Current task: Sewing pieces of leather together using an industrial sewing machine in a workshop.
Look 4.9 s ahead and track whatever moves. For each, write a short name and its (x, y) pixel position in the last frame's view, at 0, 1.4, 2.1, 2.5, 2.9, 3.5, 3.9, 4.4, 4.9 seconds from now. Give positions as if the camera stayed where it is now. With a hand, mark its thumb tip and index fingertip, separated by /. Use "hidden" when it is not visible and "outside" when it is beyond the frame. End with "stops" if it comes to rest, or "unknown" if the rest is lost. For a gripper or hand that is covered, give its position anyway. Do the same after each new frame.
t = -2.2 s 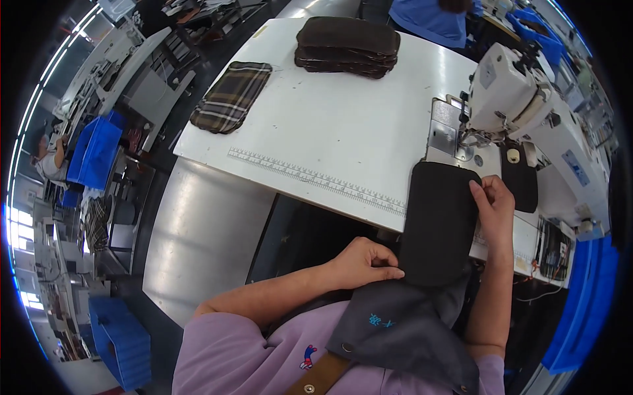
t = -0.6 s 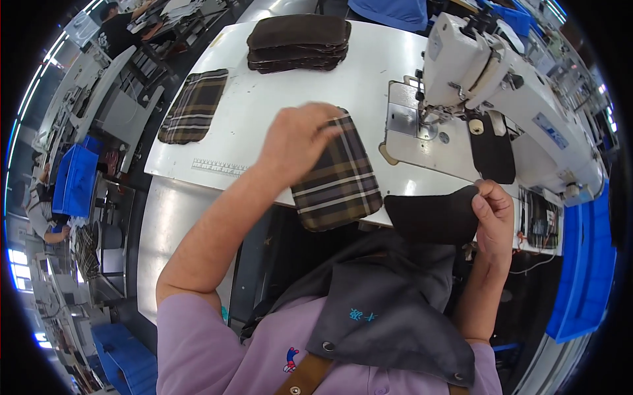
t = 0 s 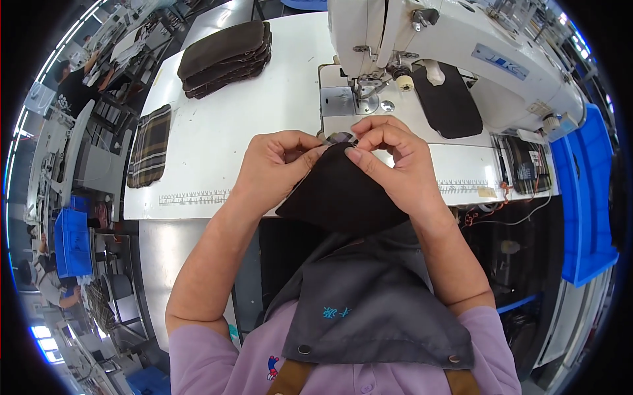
dark leather piece: (341, 193) (344, 195) (342, 191) (334, 190) (329, 169) (326, 157) (329, 154) (326, 134) (328, 134)
left hand: (320, 149)/(323, 145) (334, 156)/(333, 152) (324, 153)/(322, 146) (324, 134)/(320, 131) (343, 108)/(337, 102) (347, 101)/(347, 79) (334, 105)/(327, 90) (343, 189)/(349, 179) (342, 188)/(352, 179)
right hand: (351, 150)/(360, 145) (347, 166)/(362, 167) (346, 162)/(359, 164) (351, 155)/(353, 147) (366, 135)/(357, 128) (368, 126)/(360, 119) (366, 130)/(361, 121) (376, 202)/(373, 187) (363, 215)/(362, 195)

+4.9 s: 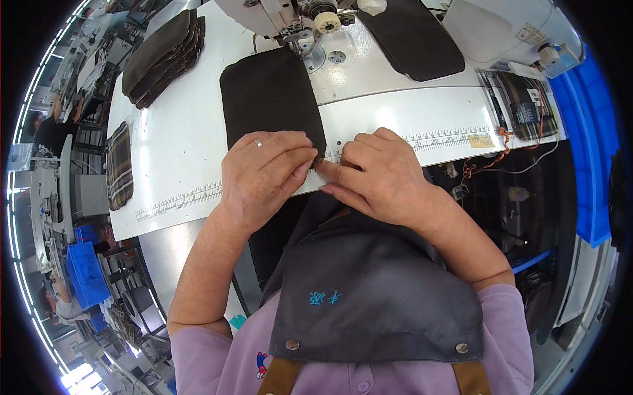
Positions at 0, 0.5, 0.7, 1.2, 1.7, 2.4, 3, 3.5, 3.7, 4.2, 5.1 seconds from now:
dark leather piece: (272, 107) (272, 107) (272, 106) (269, 103) (262, 98) (270, 105) (267, 89) (256, 60) (252, 51) (229, 87) (236, 92)
left hand: (302, 163)/(308, 151) (301, 172)/(312, 158) (301, 172)/(312, 157) (300, 157)/(301, 142) (270, 152)/(258, 149) (289, 173)/(296, 159) (303, 154)/(309, 141) (292, 103)/(303, 91) (289, 86)/(300, 74) (298, 80)/(298, 75) (301, 124)/(305, 103)
right hand: (332, 190)/(325, 168) (333, 185)/(324, 169) (335, 184)/(328, 171) (326, 151)/(325, 141) (315, 130)/(322, 123) (335, 162)/(332, 153) (337, 148)/(335, 139) (326, 97)/(323, 90) (324, 87)/(316, 75) (326, 85)/(319, 72) (329, 122)/(328, 114)

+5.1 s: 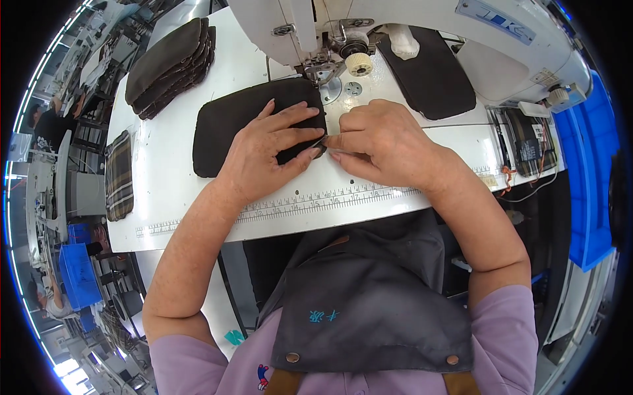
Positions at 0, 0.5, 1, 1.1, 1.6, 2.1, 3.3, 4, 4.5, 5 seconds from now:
dark leather piece: (247, 117) (243, 106) (244, 96) (245, 95) (242, 86) (275, 151) (282, 142) (282, 148) (282, 146) (281, 136)
left hand: (311, 154)/(316, 133) (302, 133)/(316, 112) (301, 130)/(314, 119) (299, 130)/(314, 120) (297, 110)/(311, 96) (308, 116)/(311, 98) (307, 206)/(323, 174) (307, 212)/(314, 209) (312, 211)/(321, 206) (307, 191)/(321, 171)
right hand: (340, 156)/(340, 147) (340, 138)/(337, 129) (340, 130)/(337, 124) (337, 128)/(335, 121) (332, 121)/(328, 98) (338, 122)/(336, 105) (347, 218)/(345, 205) (349, 219)/(344, 210) (347, 214)/(340, 201) (344, 208)/(340, 200)

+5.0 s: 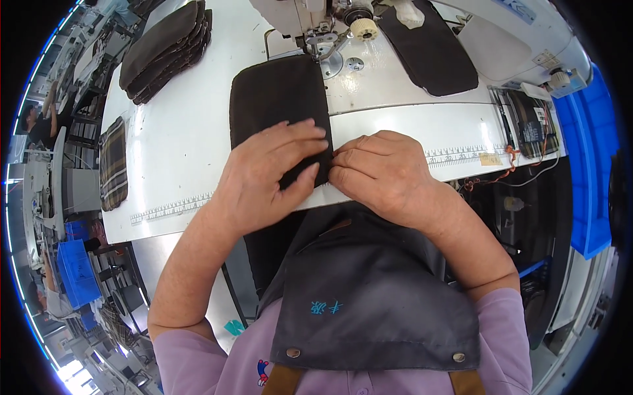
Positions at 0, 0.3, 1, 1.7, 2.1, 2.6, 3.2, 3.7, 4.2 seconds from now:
dark leather piece: (280, 111) (279, 98) (272, 68) (247, 65) (237, 71) (246, 100) (249, 100) (244, 87) (251, 85)
left hand: (308, 168)/(323, 146) (315, 156)/(329, 129) (304, 122)/(316, 112) (307, 86)/(316, 71) (297, 82)/(306, 65) (300, 96)/(305, 74) (308, 108)/(316, 84) (301, 102)/(315, 83) (302, 120)/(320, 107)
right hand: (347, 185)/(343, 176) (351, 179)/(350, 171) (342, 113)/(339, 104) (340, 92)/(334, 73) (339, 92)/(334, 77) (344, 102)/(337, 92) (339, 120)/(339, 109) (342, 117)/(341, 109) (348, 123)/(352, 119)

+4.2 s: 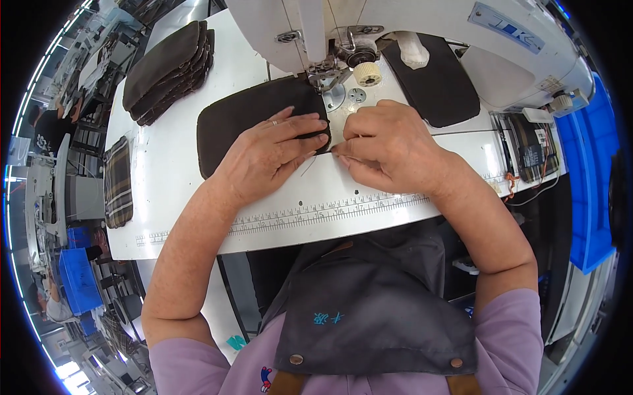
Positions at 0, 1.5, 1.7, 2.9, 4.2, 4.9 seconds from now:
dark leather piece: (254, 117) (281, 147) (285, 142) (158, 166) (160, 66) (160, 66)
left hand: (305, 152)/(323, 139) (324, 114)/(311, 93) (327, 115)/(313, 94) (182, 164)/(192, 124) (414, 125)/(415, 110) (413, 124)/(412, 117)
right hand: (350, 156)/(354, 153) (346, 123)/(339, 106) (349, 127)/(342, 110) (362, 122)/(352, 103) (460, 141)/(458, 134) (459, 139)/(457, 134)

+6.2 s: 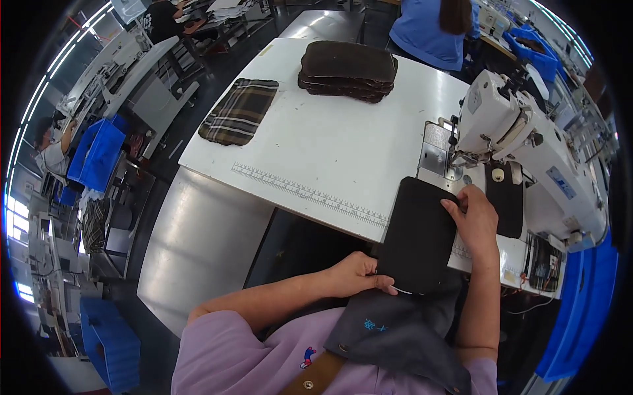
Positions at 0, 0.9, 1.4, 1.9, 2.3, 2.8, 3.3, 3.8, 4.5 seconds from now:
dark leather piece: (419, 235) (415, 233) (411, 226) (422, 222) (421, 217) (423, 227) (434, 263) (428, 243) (447, 252)
plaid fabric piece: (239, 113) (239, 113) (239, 113) (239, 113) (245, 105) (327, 133) (365, 202) (440, 198) (450, 219)
left hand: (394, 279)/(390, 290) (379, 273)/(375, 273) (359, 267)/(362, 267) (247, 138)/(245, 131) (239, 125)/(236, 124) (344, 171)/(342, 164) (382, 151)/(382, 133) (421, 197)/(417, 186) (431, 218)/(435, 211)
right hand: (444, 202)/(463, 201) (436, 197)/(456, 200) (442, 191)/(452, 196) (456, 187)/(459, 182) (461, 185)/(462, 188) (460, 187)/(461, 192) (458, 251)/(462, 240) (430, 222)/(439, 215) (439, 222)/(448, 227)

